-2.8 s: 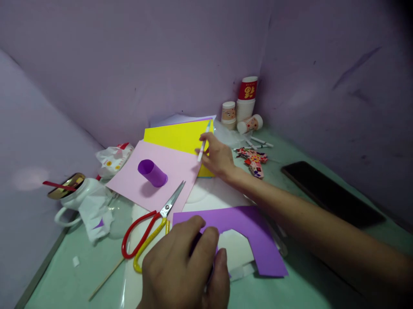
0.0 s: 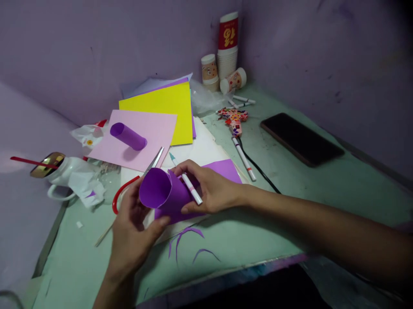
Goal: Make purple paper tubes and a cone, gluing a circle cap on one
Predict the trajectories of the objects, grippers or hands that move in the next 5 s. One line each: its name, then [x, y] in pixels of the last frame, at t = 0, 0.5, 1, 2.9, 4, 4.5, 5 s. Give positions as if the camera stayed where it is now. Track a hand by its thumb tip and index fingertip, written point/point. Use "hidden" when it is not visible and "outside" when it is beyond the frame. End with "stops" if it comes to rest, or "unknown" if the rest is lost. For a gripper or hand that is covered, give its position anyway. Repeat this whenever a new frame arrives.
white marker with teal tip: [187, 181] [189, 178] [196, 170] [189, 165] [207, 173] [209, 176] [215, 187]
purple paper sheet with round cutout: [206, 182] [206, 182] [197, 188] [196, 184] stops
left hand: [167, 208]/[146, 179] [185, 207]/[173, 198] unknown
right hand: [182, 218]/[176, 178] [190, 214]/[177, 179] [192, 196]/[185, 169] [182, 176]/[185, 179] [195, 180]/[194, 186] [197, 185]/[195, 189] [201, 195]/[199, 199]

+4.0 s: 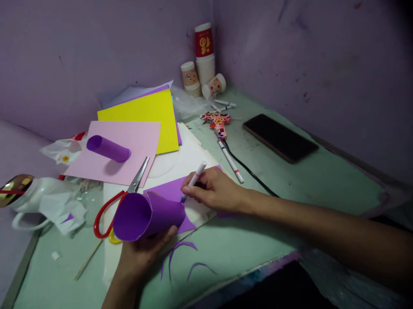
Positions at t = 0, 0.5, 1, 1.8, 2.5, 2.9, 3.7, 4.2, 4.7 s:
white marker with teal tip: [194, 181] [196, 185] [202, 195] [204, 203] [174, 194] [111, 233] [108, 196] [113, 211] [142, 204]
large purple paper tube: [148, 215] [149, 215] [150, 212] [152, 211] [159, 212] [139, 220] [111, 249] [133, 234] [155, 219]
left hand: [178, 225]/[160, 201] [178, 224]/[165, 205] [177, 224]/[167, 206] [178, 227]/[168, 209] [176, 228]/[164, 204] [164, 225]/[165, 209] [92, 210]/[106, 199] [119, 214]/[123, 219] [145, 211]/[145, 214]
right hand: [182, 190]/[182, 196] [184, 195]/[183, 200] [189, 207]/[187, 210] [188, 215]/[187, 220] [164, 217]/[138, 186] [112, 258]/[75, 231] [123, 243]/[71, 234] [143, 232]/[118, 224] [160, 226]/[150, 218]

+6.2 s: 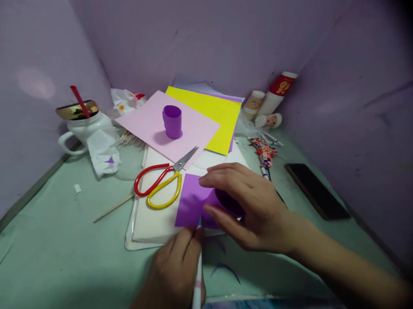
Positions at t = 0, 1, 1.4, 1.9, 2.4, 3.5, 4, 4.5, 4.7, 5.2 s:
white marker with teal tip: [199, 270] [189, 232] [205, 285] [220, 276] [184, 268] [145, 251] [155, 240] [164, 230] [166, 224] [155, 205]
large purple paper tube: [223, 203] [220, 211] [223, 209] [227, 206] [226, 205] [276, 132] [256, 135] [287, 141] [282, 151] [276, 144]
left hand: [190, 253]/[204, 231] [191, 226]/[205, 224] [198, 264]/[210, 241] [215, 261]/[229, 237] [196, 246]/[208, 239] [165, 228]/[158, 220] unknown
right hand: [210, 207]/[200, 189] [209, 209]/[199, 192] [210, 209]/[200, 193] [211, 208]/[202, 191] [213, 208]/[203, 192] [270, 121]/[271, 111] [249, 123]/[249, 115] [279, 122]/[279, 117] [267, 139]/[272, 131] [276, 138]/[279, 132]

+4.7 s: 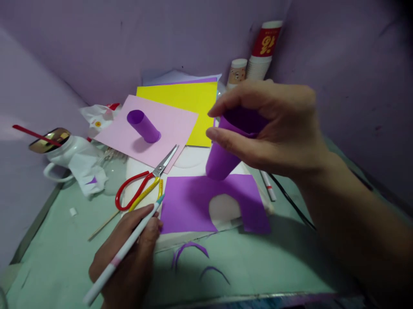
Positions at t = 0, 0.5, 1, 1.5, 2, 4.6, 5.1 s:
white marker with teal tip: [127, 246] [122, 225] [128, 226] [143, 253] [168, 227] [158, 215] [161, 223]
large purple paper tube: [232, 144] [245, 129] [242, 153] [307, 234] [279, 231] hidden [177, 188]
purple paper sheet with round cutout: [206, 203] [206, 203] [206, 203] [206, 203] [207, 197] [190, 177] [194, 176]
left hand: [153, 217]/[152, 209] [140, 198]/[141, 190] [144, 205]/[144, 196] [153, 227]/[162, 221] [178, 216]/[180, 208] [156, 216]/[166, 197] [162, 214]/[169, 198]
right hand: [213, 133]/[214, 123] [242, 122]/[242, 115] [239, 132]/[232, 122] [271, 215]/[251, 203] [277, 232]/[252, 217] unknown

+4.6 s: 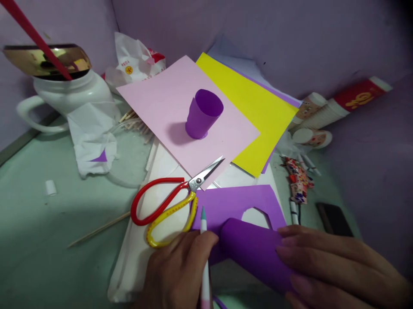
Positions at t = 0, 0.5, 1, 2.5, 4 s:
white marker with teal tip: [205, 266] [203, 277] outside [163, 214] hidden
large purple paper tube: hidden [268, 260] outside [283, 269] hidden
purple paper sheet with round cutout: [236, 209] [236, 206] [239, 208] [239, 208] [252, 198]
left hand: [198, 262]/[218, 240] [202, 258]/[216, 239] [214, 273]/[208, 244] [178, 211]/[180, 188] unknown

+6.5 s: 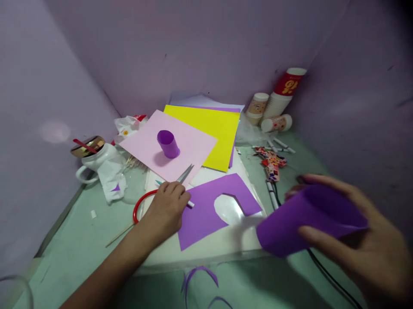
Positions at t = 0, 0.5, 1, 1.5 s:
white marker with teal tip: [181, 197] [174, 199] [187, 219] [180, 234]
large purple paper tube: [310, 221] [221, 250] [291, 267] [291, 267]
purple paper sheet with round cutout: [212, 206] [204, 202] [214, 208] [226, 209]
left hand: [178, 203]/[187, 200] [168, 198]/[179, 194] [176, 216]/[191, 204] [186, 246]/[201, 227]
right hand: [283, 226]/[286, 186] [225, 264]/[206, 226] [232, 253]/[216, 239] [282, 247]/[233, 229]

